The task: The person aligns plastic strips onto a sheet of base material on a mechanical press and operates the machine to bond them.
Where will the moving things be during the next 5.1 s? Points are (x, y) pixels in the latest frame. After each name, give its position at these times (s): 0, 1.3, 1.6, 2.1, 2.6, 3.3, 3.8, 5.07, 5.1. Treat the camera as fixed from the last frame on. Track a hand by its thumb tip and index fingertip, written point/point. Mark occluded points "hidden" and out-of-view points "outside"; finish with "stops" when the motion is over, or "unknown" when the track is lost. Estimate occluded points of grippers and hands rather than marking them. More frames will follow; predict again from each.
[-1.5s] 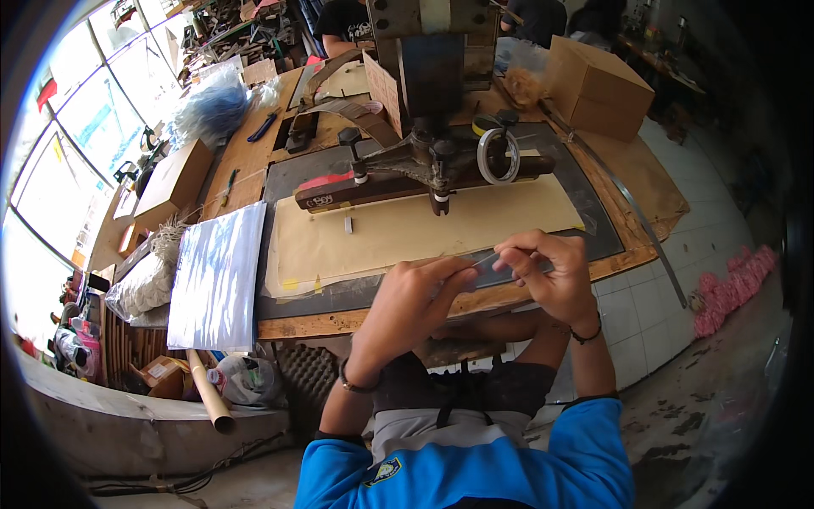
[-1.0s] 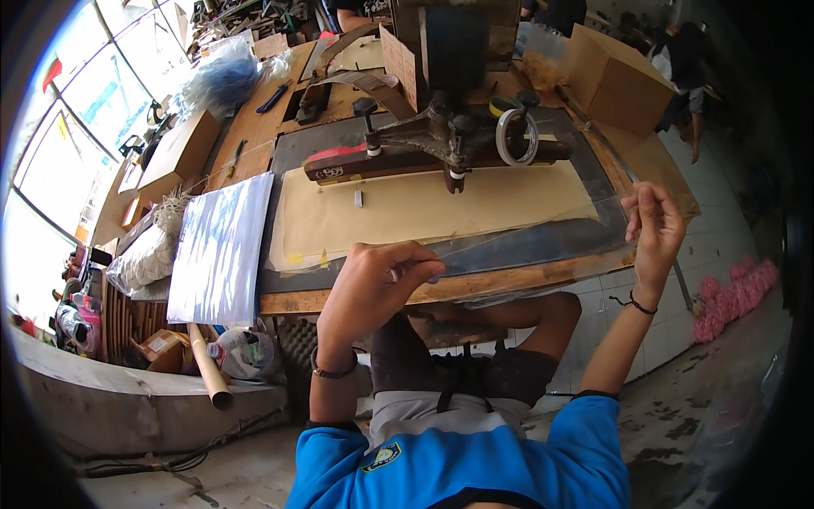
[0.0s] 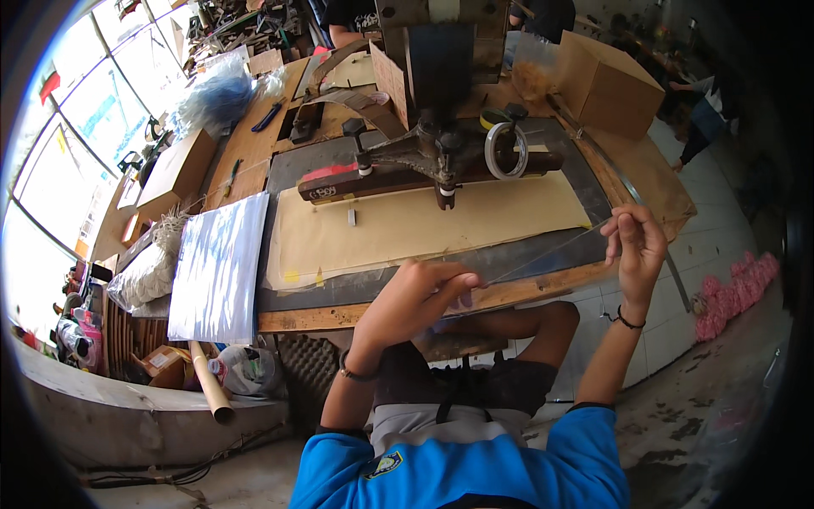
clear plastic sheet: (541, 270) (496, 283) (466, 289) (466, 286) (463, 292) (461, 284) (460, 284) (434, 250) (435, 251)
left hand: (473, 285)/(473, 282) (438, 272)/(428, 235) (429, 265)/(415, 233) (413, 267)/(403, 233) (401, 268)/(384, 237) (407, 262)/(388, 228) (418, 266)/(397, 230) (401, 217)/(375, 188) (400, 217)/(374, 189)
right hand: (622, 216)/(609, 211) (551, 220)/(555, 209) (473, 264)/(473, 232) (477, 259)/(478, 223) (518, 249)/(531, 216) (492, 250)/(499, 216) (499, 249)/(504, 220) (476, 205)/(477, 182) (475, 205)/(477, 181)

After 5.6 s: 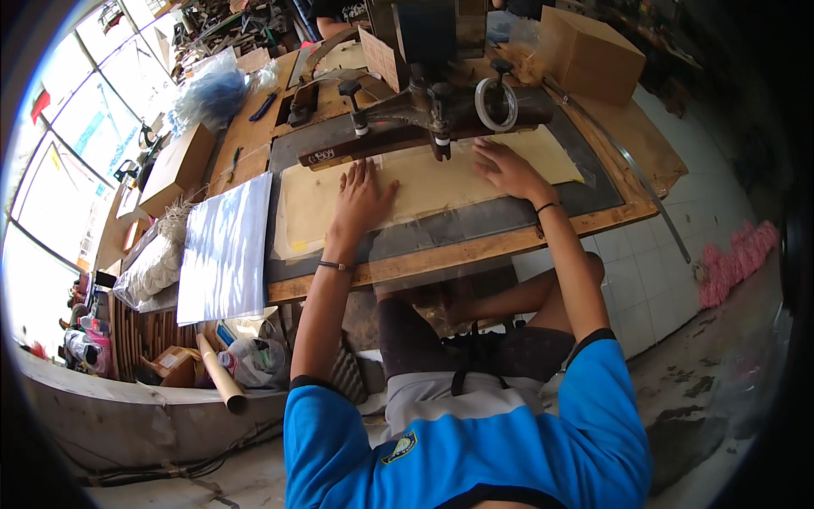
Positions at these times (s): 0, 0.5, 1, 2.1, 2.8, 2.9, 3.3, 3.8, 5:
left hand: (394, 182)/(368, 160) (391, 191)/(366, 164) (374, 244)/(360, 217) stops
right hand: (473, 168)/(476, 146) (484, 161)/(481, 150) (528, 185)/(519, 187) (585, 297)/(585, 294) (501, 201)/(503, 182) stops

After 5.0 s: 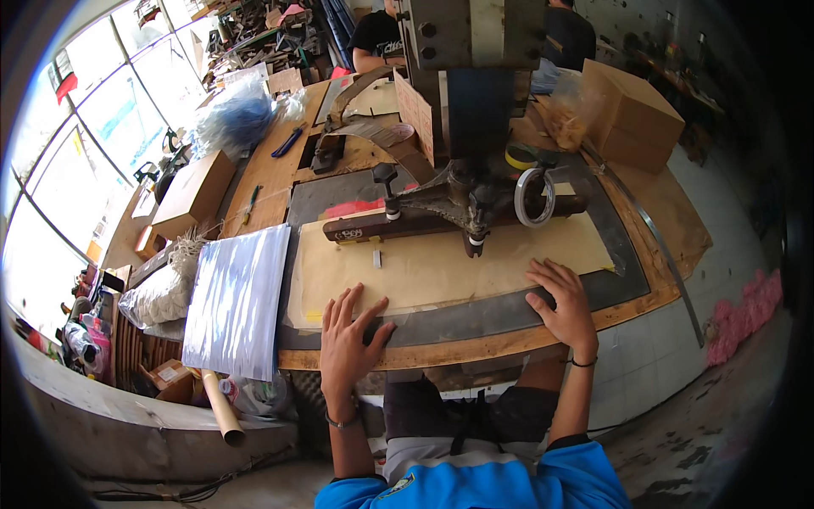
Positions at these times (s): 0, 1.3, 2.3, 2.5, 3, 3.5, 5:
left hand: (391, 326)/(383, 300) (381, 326)/(377, 296) (412, 321)/(396, 281) (410, 322)/(396, 286) (423, 285)/(409, 246) (446, 271)/(419, 237) (423, 261)/(394, 234)
right hand: (527, 297)/(531, 276) (517, 306)/(519, 284) (510, 285)/(511, 256) (511, 286)/(511, 257) (493, 262)/(498, 233) (466, 261)/(477, 229) (510, 239)/(515, 213)

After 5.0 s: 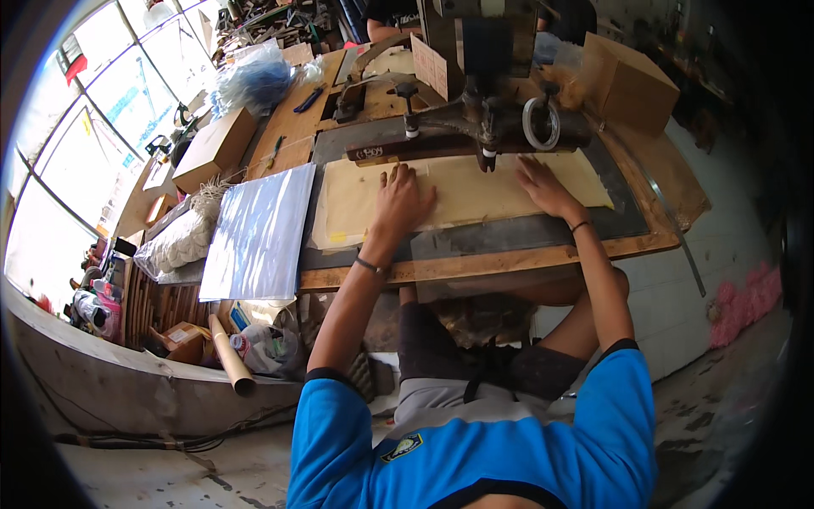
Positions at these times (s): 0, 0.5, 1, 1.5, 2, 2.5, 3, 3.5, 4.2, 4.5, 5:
left hand: (438, 193)/(410, 170) (425, 192)/(404, 169) (421, 185)/(404, 166) (419, 183)/(405, 165) (417, 224)/(398, 197) (407, 234)/(399, 217) stops
right hand: (517, 176)/(521, 156) (522, 191)/(525, 165) (526, 191)/(527, 169) (529, 187)/(528, 169) (532, 187)/(530, 171) (555, 204)/(552, 200) stops

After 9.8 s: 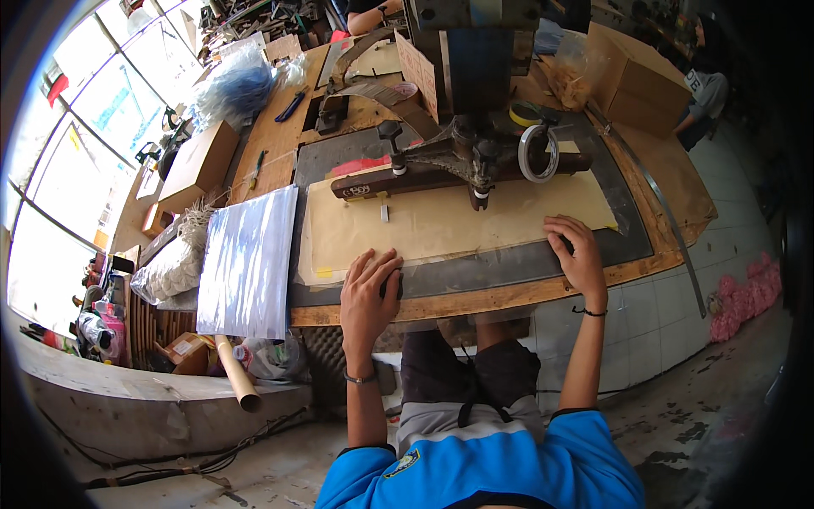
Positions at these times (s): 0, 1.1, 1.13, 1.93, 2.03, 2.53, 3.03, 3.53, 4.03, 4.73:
clear plastic sheet: (462, 258) (460, 258) (460, 258) (461, 256) (462, 256) (464, 258) (462, 256) (463, 259) (464, 262) (481, 282)

